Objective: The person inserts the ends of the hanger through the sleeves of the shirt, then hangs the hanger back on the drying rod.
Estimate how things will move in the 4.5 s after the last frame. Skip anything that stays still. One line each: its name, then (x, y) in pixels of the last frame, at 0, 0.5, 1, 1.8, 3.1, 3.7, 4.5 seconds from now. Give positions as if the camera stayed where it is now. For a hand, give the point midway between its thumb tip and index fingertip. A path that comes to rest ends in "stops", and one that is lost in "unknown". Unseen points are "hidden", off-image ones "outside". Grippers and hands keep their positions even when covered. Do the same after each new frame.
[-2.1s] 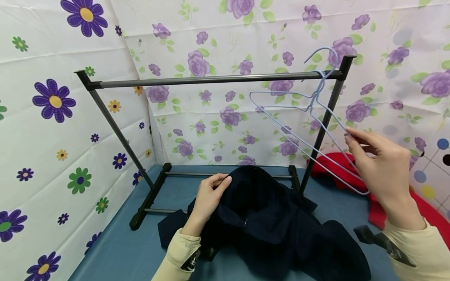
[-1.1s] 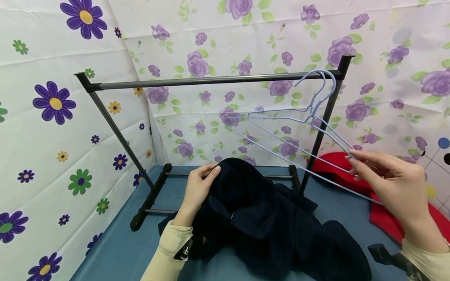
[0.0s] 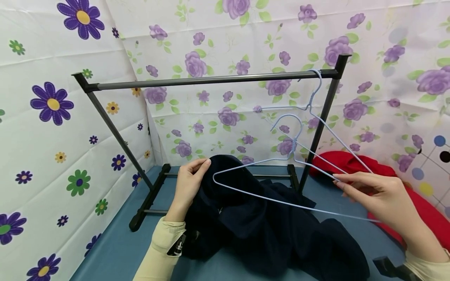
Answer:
light blue wire hanger: (291, 158) (283, 160) (270, 163) (260, 160) (272, 164) (265, 167) (253, 170)
left hand: (209, 160) (216, 162) (230, 161) (251, 156) (210, 151) (210, 159) (237, 169)
right hand: (335, 185) (323, 186) (310, 185) (294, 186) (304, 190) (299, 192) (287, 194)

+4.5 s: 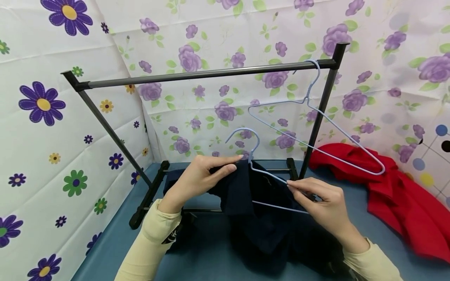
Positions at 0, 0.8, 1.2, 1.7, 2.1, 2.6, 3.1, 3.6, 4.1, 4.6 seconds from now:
light blue wire hanger: (250, 164) (243, 164) (239, 156) (234, 151) (227, 146) (226, 149) (216, 148) (215, 154) (214, 155) (219, 161)
left hand: (235, 164) (235, 169) (232, 162) (228, 158) (223, 154) (221, 156) (213, 155) (211, 160) (209, 162) (214, 167)
right hand: (286, 186) (285, 185) (310, 170) (312, 175) (284, 188) (275, 200) (291, 189) (299, 184) (301, 177) (307, 168)

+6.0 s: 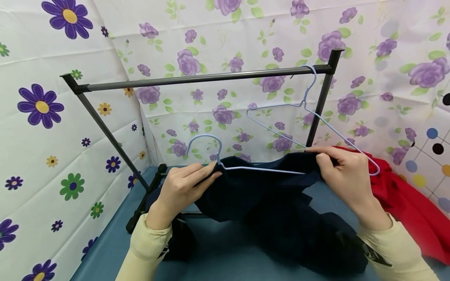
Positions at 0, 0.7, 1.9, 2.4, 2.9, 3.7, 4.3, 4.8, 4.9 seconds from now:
light blue wire hanger: (220, 164) (225, 157) (215, 148) (207, 148) (189, 144) (183, 155) (183, 148) (180, 152) (180, 152)
navy button-up shirt: (267, 203) (270, 195) (263, 198) (263, 197) (254, 192) (257, 195) (255, 196) (260, 194) (260, 194)
left hand: (217, 172) (222, 165) (213, 158) (207, 155) (192, 153) (185, 164) (183, 155) (181, 159) (180, 159)
right hand: (311, 149) (306, 128) (295, 150) (297, 153) unknown

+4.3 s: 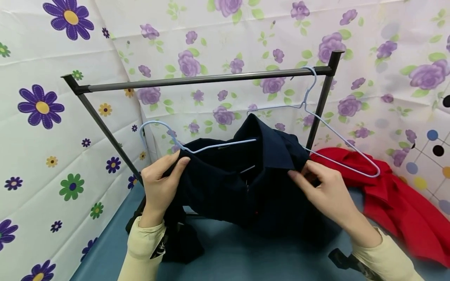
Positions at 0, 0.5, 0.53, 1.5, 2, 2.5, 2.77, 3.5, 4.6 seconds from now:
light blue wire hanger: (183, 148) (180, 152) (180, 152) (192, 150) (208, 152) (229, 157) (239, 160) (273, 142) (277, 98)
navy button-up shirt: (255, 197) (260, 195) (260, 195) (255, 211) (256, 214) (262, 217) (266, 218) (260, 209) (260, 180)
left hand: (183, 156) (181, 159) (180, 160) (191, 158) (207, 162) (226, 165) (233, 168) (193, 150) (193, 170)
right hand: (294, 174) (328, 131) (329, 129) (287, 155) (287, 160) (277, 168) (278, 173) (301, 157) (308, 123)

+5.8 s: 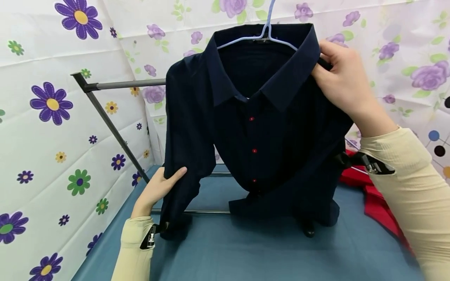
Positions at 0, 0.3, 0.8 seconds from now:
light blue wire hanger: (266, 35) (265, 25) (244, 11)
navy button-up shirt: (257, 133) (253, 126) (245, 124)
left hand: (183, 174) (194, 166) (211, 175)
right hand: (300, 60) (298, 56) (287, 41)

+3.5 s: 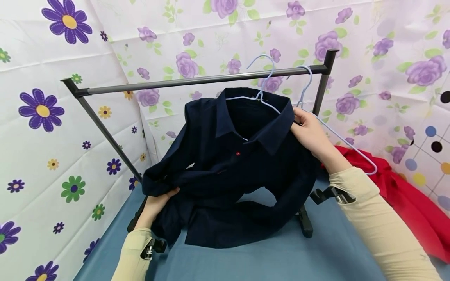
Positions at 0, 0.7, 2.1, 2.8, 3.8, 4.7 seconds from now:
light blue wire hanger: (259, 97) (273, 105) (280, 107) stops
navy button-up shirt: (236, 169) (244, 172) (261, 177) (256, 165) stops
red garment: (391, 192) (391, 192) (391, 192) (391, 192) (381, 193) (370, 210)
left hand: (173, 184) (183, 176) (217, 167) (283, 206) (318, 194) (317, 191)
right hand: (277, 118) (288, 125) (300, 145) (327, 172) (383, 183) (370, 212)

